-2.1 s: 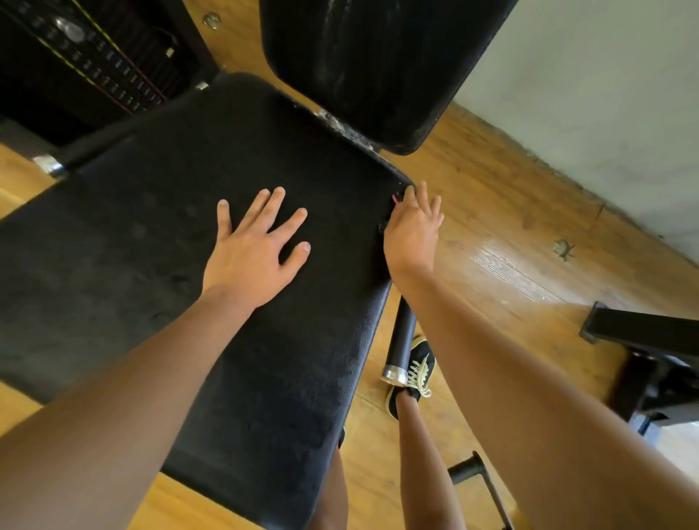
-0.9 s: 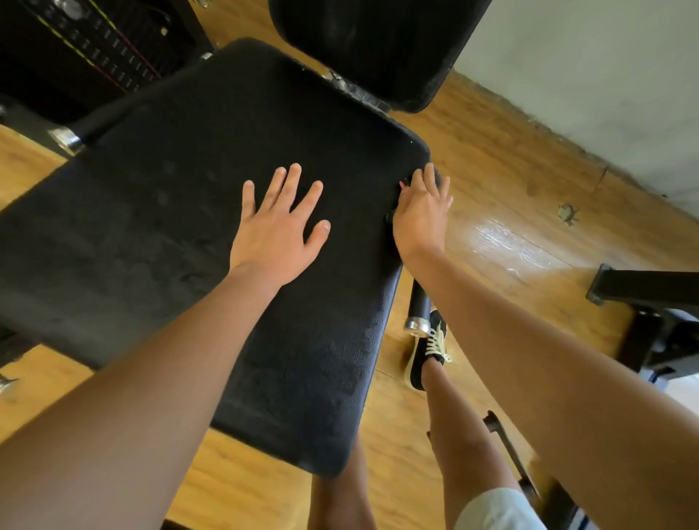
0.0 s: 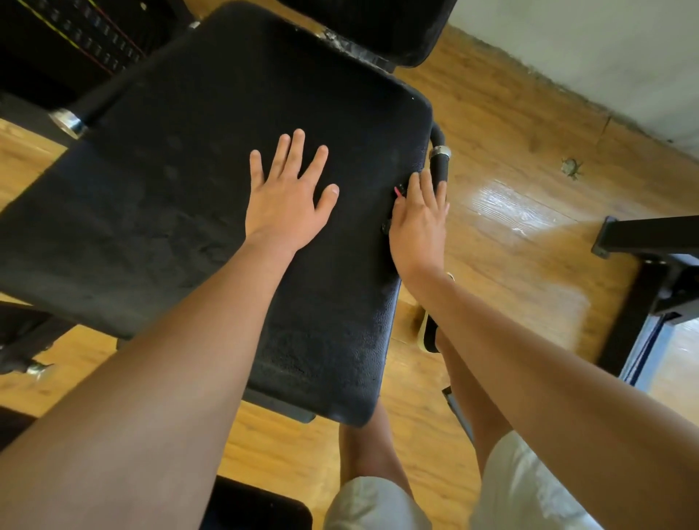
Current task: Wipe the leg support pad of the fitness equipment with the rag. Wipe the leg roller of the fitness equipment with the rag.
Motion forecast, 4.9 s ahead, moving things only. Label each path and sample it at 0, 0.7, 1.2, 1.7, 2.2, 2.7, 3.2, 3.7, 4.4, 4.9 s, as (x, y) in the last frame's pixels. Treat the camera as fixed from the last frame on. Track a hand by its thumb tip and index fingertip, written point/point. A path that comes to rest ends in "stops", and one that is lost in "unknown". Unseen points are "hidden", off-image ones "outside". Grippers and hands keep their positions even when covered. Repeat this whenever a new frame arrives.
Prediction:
dark rag with pink trim: (400, 195) (396, 216) (384, 261) (370, 325) (369, 311) (368, 334) (377, 197) outside hidden hidden
left hand: (331, 182)/(318, 144) (320, 242)/(314, 203) (321, 245)/(314, 206) (323, 244)/(315, 206) (321, 243)/(314, 206) (321, 242)/(314, 205) (293, 182)/(272, 137) outside unknown
right hand: (408, 196)/(413, 180) (401, 215)/(408, 195) (390, 260)/(401, 231) (376, 326)/(390, 292) (373, 311)/(389, 278) (370, 341)/(369, 304) (400, 215)/(372, 171) outside unknown

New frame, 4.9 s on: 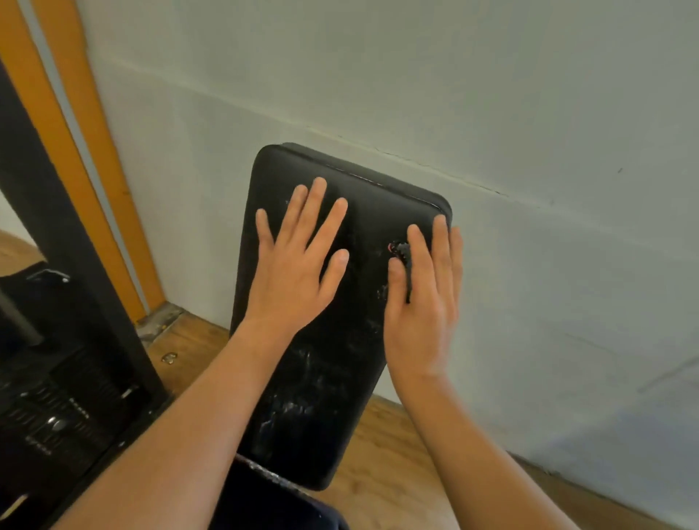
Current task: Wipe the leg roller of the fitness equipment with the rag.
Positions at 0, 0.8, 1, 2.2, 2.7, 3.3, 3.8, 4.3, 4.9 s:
dark rag with pink trim: (402, 255) (413, 214) (412, 213) (395, 243) (396, 237) (388, 242) (377, 274) (381, 276) (376, 294)
left hand: (339, 248)/(335, 198) (355, 227)/(360, 181) (354, 227)/(359, 181) (348, 224)/(348, 179) (350, 225)/(347, 179) (351, 224)/(350, 178) (349, 225)/(351, 181) stops
right hand: (402, 263)/(417, 232) (417, 219)/(440, 195) (416, 218)/(437, 195) (398, 249)/(412, 224) (403, 242)/(414, 218) (395, 248)/(411, 217) (382, 277)/(403, 247) (385, 282)/(409, 251) (378, 299)/(405, 270)

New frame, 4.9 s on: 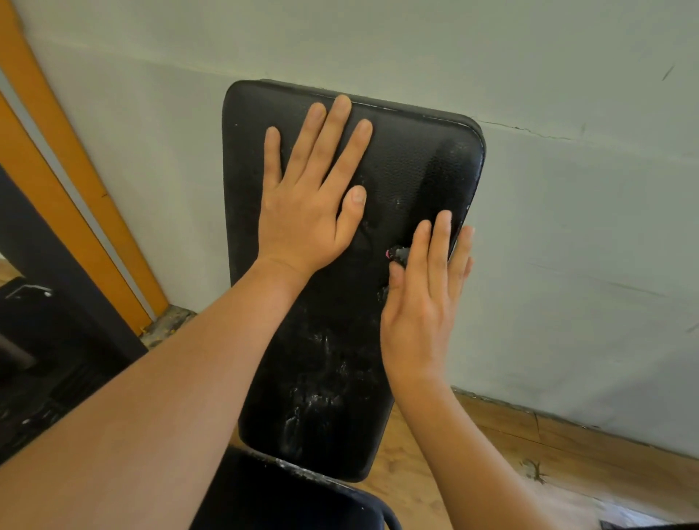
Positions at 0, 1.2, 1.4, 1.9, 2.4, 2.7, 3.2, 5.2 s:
dark rag with pink trim: (401, 257) (390, 277) (384, 290) (380, 309) (371, 340) (377, 320) (374, 351) hidden
left hand: (354, 177)/(354, 119) (348, 177)/(350, 121) (351, 177)/(351, 123) (308, 322)/(301, 283) (312, 327)/(301, 292) (310, 329)/(301, 293) (310, 330)/(301, 295) (310, 326)/(301, 288)
right hand: (404, 263)/(435, 222) (392, 281)/(422, 247) (389, 295)/(413, 260) (384, 312)/(404, 279) (376, 341)/(395, 311) (379, 324)/(400, 297) (374, 351)/(403, 327) unknown

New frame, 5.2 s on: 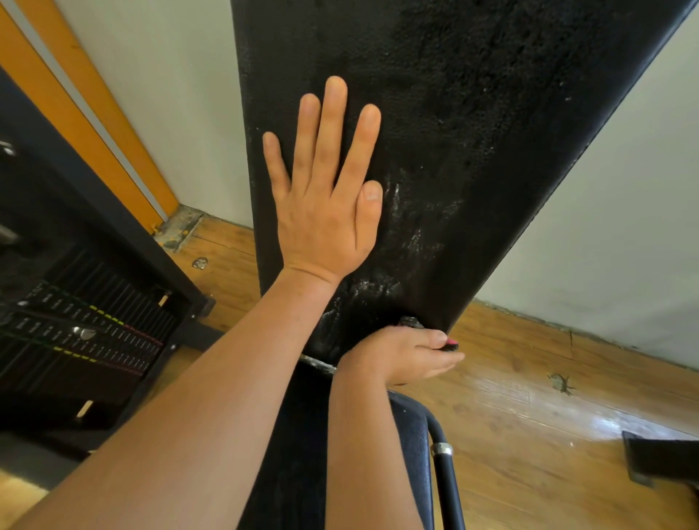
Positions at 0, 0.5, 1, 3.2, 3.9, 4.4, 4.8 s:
dark rag with pink trim: hidden hidden (412, 343) (516, 205) outside outside outside
left hand: (369, 169)/(356, 105) (370, 167)/(356, 105) (363, 170)/(342, 115) (361, 152)/(358, 81) outside outside outside

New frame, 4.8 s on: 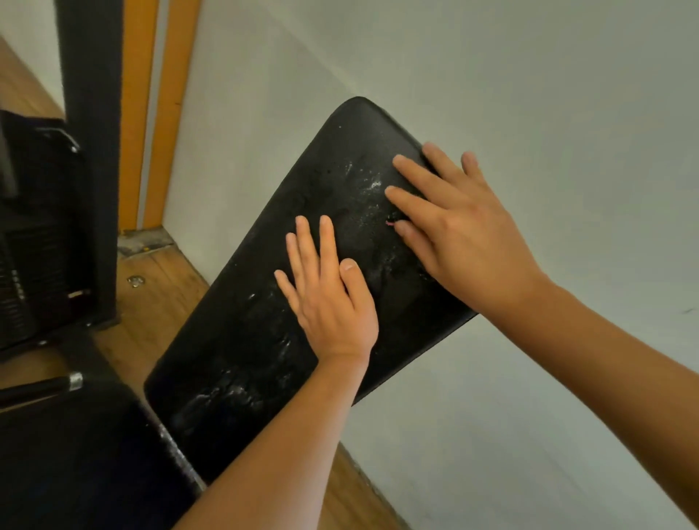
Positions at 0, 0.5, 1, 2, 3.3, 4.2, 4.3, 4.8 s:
dark rag with pink trim: (402, 221) (401, 207) (399, 208) (368, 198) (394, 222) (391, 214) (422, 250) (430, 280)
left hand: (337, 262)/(318, 220) (338, 262)/(317, 219) (337, 259)/(317, 217) (337, 259)/(310, 220) (334, 261)/(308, 224) stops
right hand: (406, 221)/(399, 187) (406, 201)/(398, 166) (409, 212)/(397, 175) (374, 197)/(354, 159) (409, 220)/(376, 183) (405, 209)/(375, 175) (438, 247)/(405, 213) (454, 282)/(408, 244)

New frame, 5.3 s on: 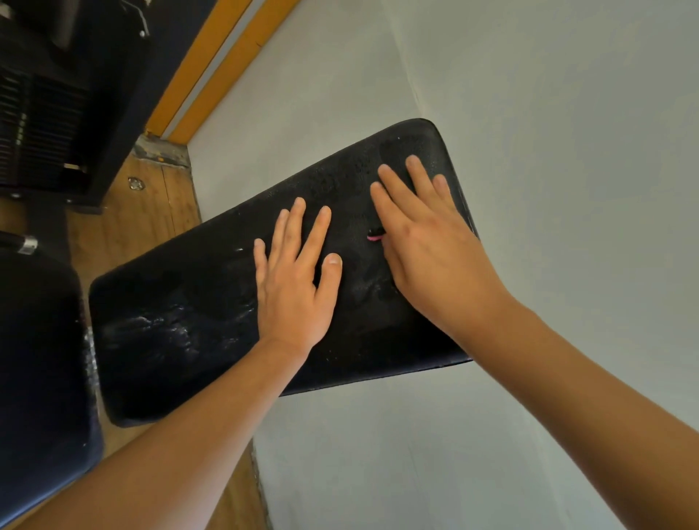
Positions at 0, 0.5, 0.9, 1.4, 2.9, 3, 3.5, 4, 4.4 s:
dark rag with pink trim: (379, 234) (378, 226) (390, 244) (381, 216) (359, 166) (362, 180) (396, 313) (382, 299) (385, 270)
left hand: (326, 251)/(319, 208) (325, 250)/(318, 207) (326, 251)/(319, 208) (325, 252)/(318, 209) (321, 251)/(309, 209) (321, 249)/(307, 208) (280, 275)/(257, 241) stops
right hand: (393, 234)/(385, 182) (393, 221)/(383, 161) (409, 245)/(394, 185) (394, 216)/(389, 165) (364, 166)/(375, 137) (366, 181)/(375, 151) (398, 313)/(401, 271) (386, 300)/(387, 255) (392, 275)/(389, 223)

